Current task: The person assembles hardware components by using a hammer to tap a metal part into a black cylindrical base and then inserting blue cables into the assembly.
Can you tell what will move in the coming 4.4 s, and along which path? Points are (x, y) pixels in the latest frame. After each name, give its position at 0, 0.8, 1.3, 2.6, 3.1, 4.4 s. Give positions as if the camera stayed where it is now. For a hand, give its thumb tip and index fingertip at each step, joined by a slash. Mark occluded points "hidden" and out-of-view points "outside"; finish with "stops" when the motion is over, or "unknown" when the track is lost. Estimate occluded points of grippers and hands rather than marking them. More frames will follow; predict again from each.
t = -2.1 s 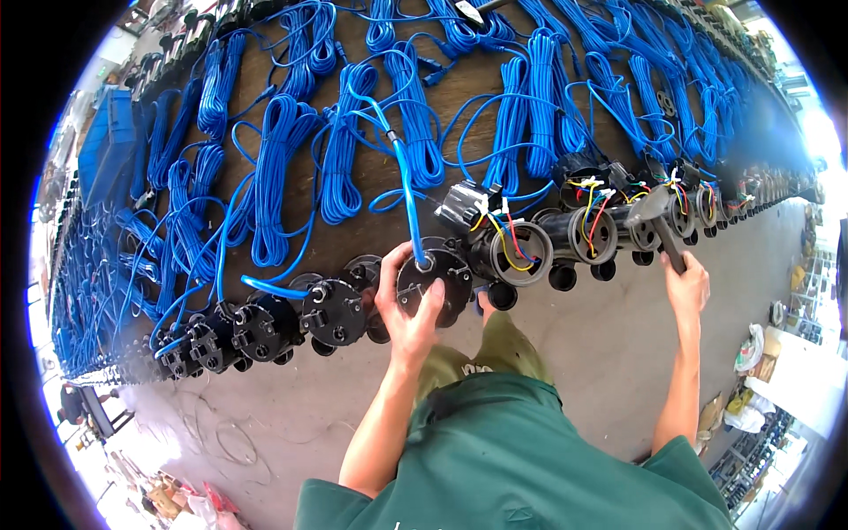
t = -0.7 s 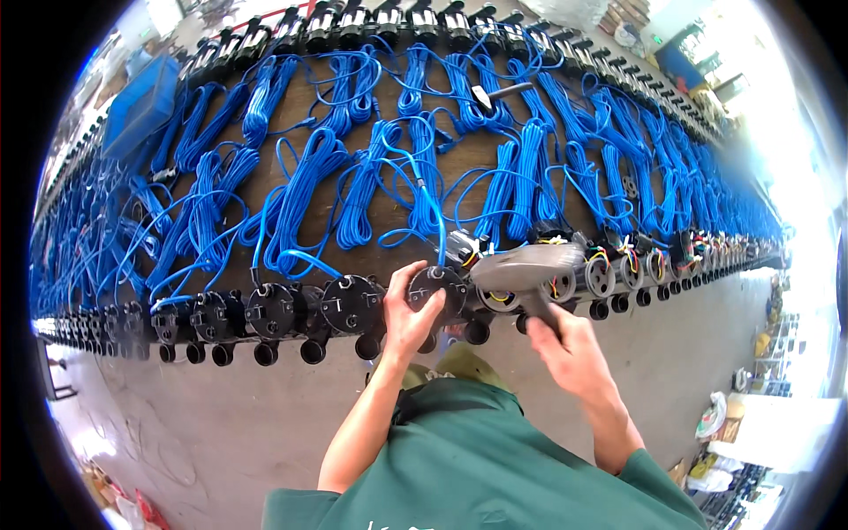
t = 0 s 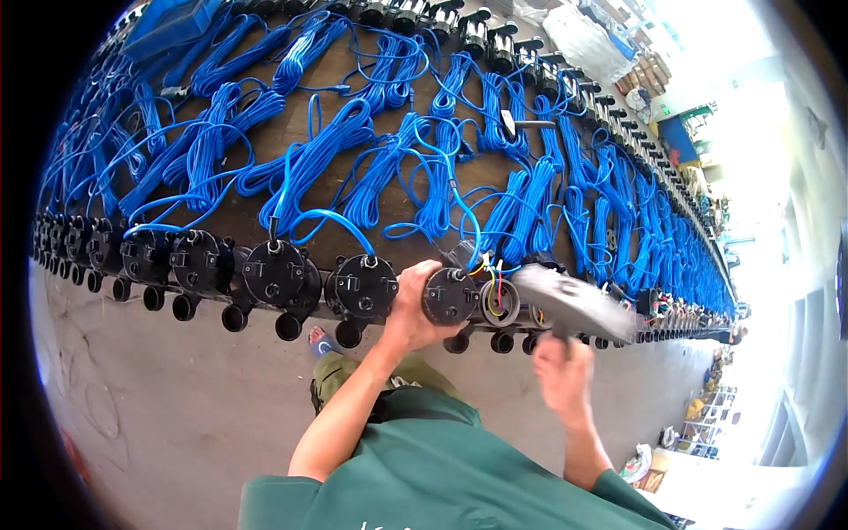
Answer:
steel hammer with dark handle: (570, 315) (575, 300) (450, 314) (564, 336) (540, 341) (512, 356)
black pump with cap and blue cable: (449, 297) (446, 295) (441, 292) (391, 330) (397, 324) (402, 311)
left hand: (460, 320)/(441, 265) (455, 317)/(438, 264) (444, 318)/(428, 265) (394, 348)/(390, 338) (401, 345)/(392, 332) (408, 354)/(397, 350)
right hand: (525, 338)/(525, 346) (528, 329)/(532, 341) (462, 340)/(475, 343) (533, 349)/(528, 373) (521, 357)/(522, 380) (501, 370)/(506, 392)

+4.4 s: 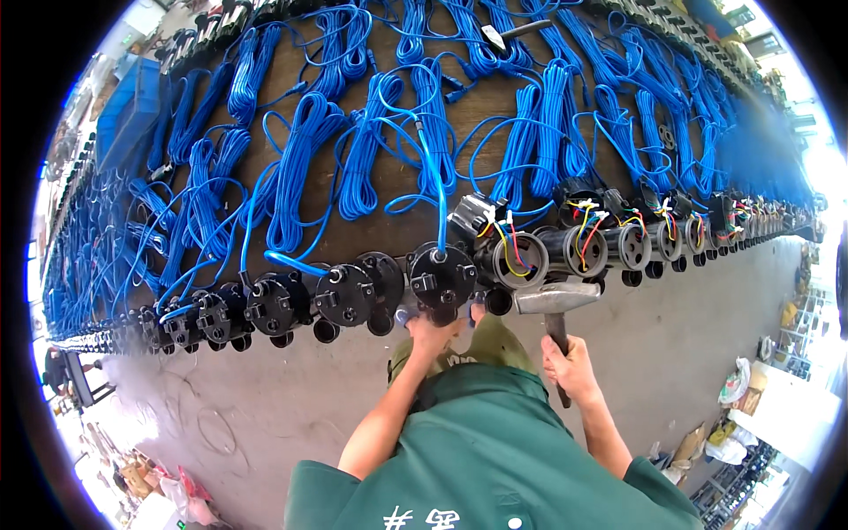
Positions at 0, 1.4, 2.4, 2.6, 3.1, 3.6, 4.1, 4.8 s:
steel hammer with dark handle: (555, 318) (457, 297) (558, 323) (574, 318) (505, 382) (665, 271) (684, 247) (684, 247)
black pump with cap and blue cable: (443, 278) (425, 295) (438, 287) (440, 280) (436, 287) stops
black pump cap with blue cable: (473, 216) (473, 216) (473, 216) (473, 216) (473, 216) (473, 216) (443, 214) (539, 205)
left hand: (460, 320)/(448, 318) (478, 285)/(424, 245) (456, 315)/(443, 301) (460, 311)/(452, 307) (449, 313)/(442, 310) (441, 322)/(434, 330) (458, 204)/(444, 196) (526, 237)/(501, 197)
right hand: (541, 338)/(552, 360) (466, 332)/(473, 344) (538, 352)/(545, 358) (549, 347)/(556, 358) (513, 391)/(519, 383) (662, 293)/(674, 301) (682, 254)/(696, 245) (541, 162)/(523, 168)

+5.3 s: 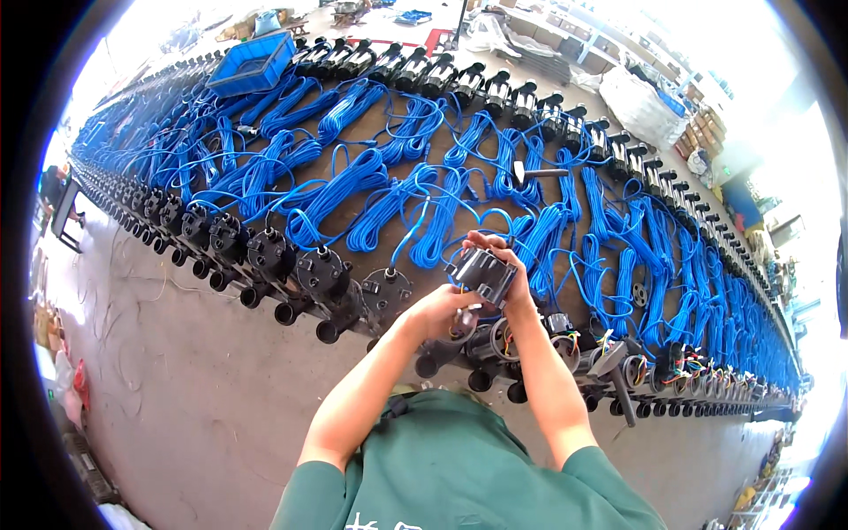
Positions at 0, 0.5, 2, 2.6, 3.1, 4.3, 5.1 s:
steel hammer with dark handle: (615, 374) (615, 374) (615, 374) (615, 374) (615, 374) (515, 362) (522, 364)
black pump cap with blue cable: (482, 274) (484, 305) (455, 323) (459, 315) (456, 318) (449, 326) (465, 329)
left hand: (482, 299)/(483, 299) (463, 322)/(459, 300) (456, 363)/(432, 321) (471, 321)/(453, 288) (454, 315)/(452, 297) (451, 328)/(453, 301) (472, 358)/(464, 300)
right hand: (497, 251)/(485, 237) (492, 269)/(482, 278) (462, 292)/(461, 292) (462, 291)/(461, 291) (617, 384)/(633, 370) (491, 384)/(497, 372) (487, 359)/(492, 364)

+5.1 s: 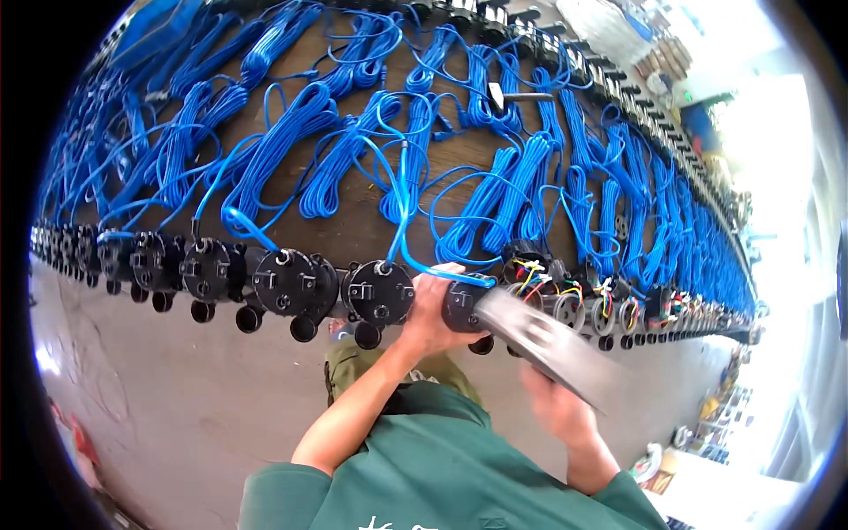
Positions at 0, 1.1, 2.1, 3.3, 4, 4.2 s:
steel hammer with dark handle: (551, 355) (554, 315) (615, 389) (546, 350) (515, 355) (583, 334)
black pump cap with blue cable: (466, 305) (460, 303) (462, 304) (423, 317) stops
left hand: (476, 333)/(459, 270) (478, 330)/(461, 275) (475, 320)/(445, 274) (447, 348)/(426, 325) (426, 343)/(422, 316) (423, 346)/(418, 318)
right hand: (513, 356)/(512, 351) (559, 341)/(545, 356) (568, 393)/(545, 396) (529, 370)/(524, 389) (505, 376)/(502, 399) (566, 355)/(549, 382)

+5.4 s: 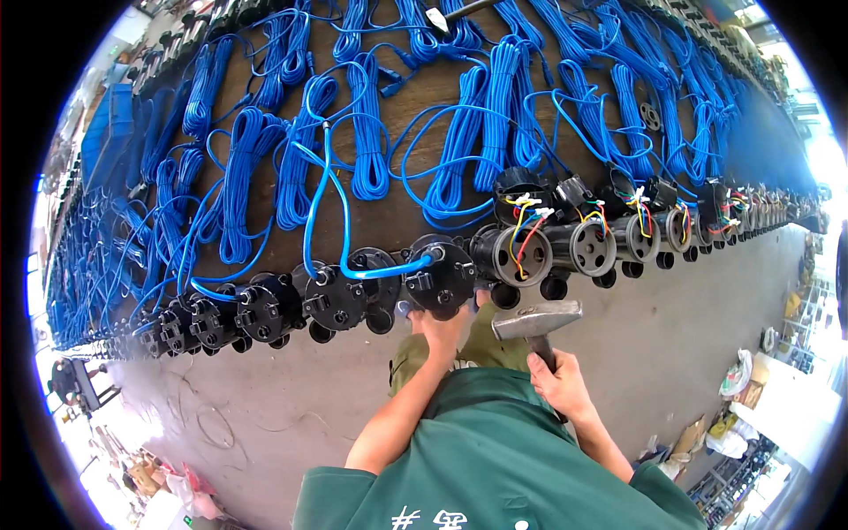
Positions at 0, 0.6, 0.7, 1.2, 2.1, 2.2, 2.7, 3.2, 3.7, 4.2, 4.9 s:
steel hammer with dark handle: (539, 337) (550, 339) (524, 360) (503, 375) (537, 363) (571, 351) (647, 235) (667, 226) stops
black pump cap with blue cable: (521, 193) (521, 193) (521, 193) (521, 193) (521, 193) (521, 193) (521, 193) (518, 175) (552, 204) (540, 221) (529, 240)
left hand: (461, 306)/(451, 303) (464, 310)/(452, 311) (460, 303)/(450, 301) (460, 307)/(450, 301) (452, 305)/(442, 295) (453, 303)/(444, 298) (518, 226)/(505, 226) (496, 184)/(497, 152) (526, 214)/(500, 176) (530, 244)/(502, 214) (531, 276)/(475, 239)
right hand: (529, 355)/(537, 376) (528, 347)/(538, 349) (518, 358)/(525, 351) (503, 367)/(510, 360) (535, 362)/(545, 356) (574, 352)/(584, 350) (652, 253)/(662, 232) (618, 196)/(596, 197) (558, 148)/(526, 168) (545, 176)/(523, 192) (520, 201)/(514, 207)

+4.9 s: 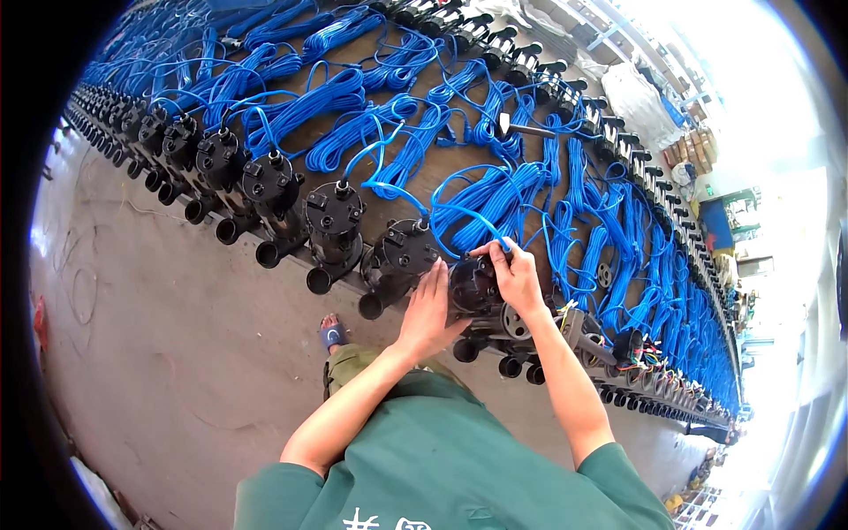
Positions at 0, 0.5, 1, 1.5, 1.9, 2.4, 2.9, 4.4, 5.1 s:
steel hammer with dark handle: (586, 341) (586, 341) (586, 341) (569, 349) (557, 358) (531, 323) (493, 296) (553, 355) (504, 374)
black pump cap with blue cable: (477, 284) (469, 285) (457, 276) (456, 290) (454, 295) (466, 292) (471, 288) (442, 291) (408, 323)
left hand: (459, 320)/(438, 261) (440, 319)/(437, 261) (474, 284)/(464, 253) (469, 294)/(467, 265) (469, 295)/(465, 265) (478, 293)/(476, 264) (479, 315)/(474, 259) (437, 333)/(421, 290) (417, 343)/(417, 330)
right hand: (491, 244)/(481, 251) (482, 252)/(479, 252) (469, 261)/(473, 246) (582, 368)/(592, 343) (550, 371)/(560, 365) (525, 342)/(530, 345) (498, 326)/(506, 332) (536, 366)/(523, 384) (498, 387)/(494, 403)

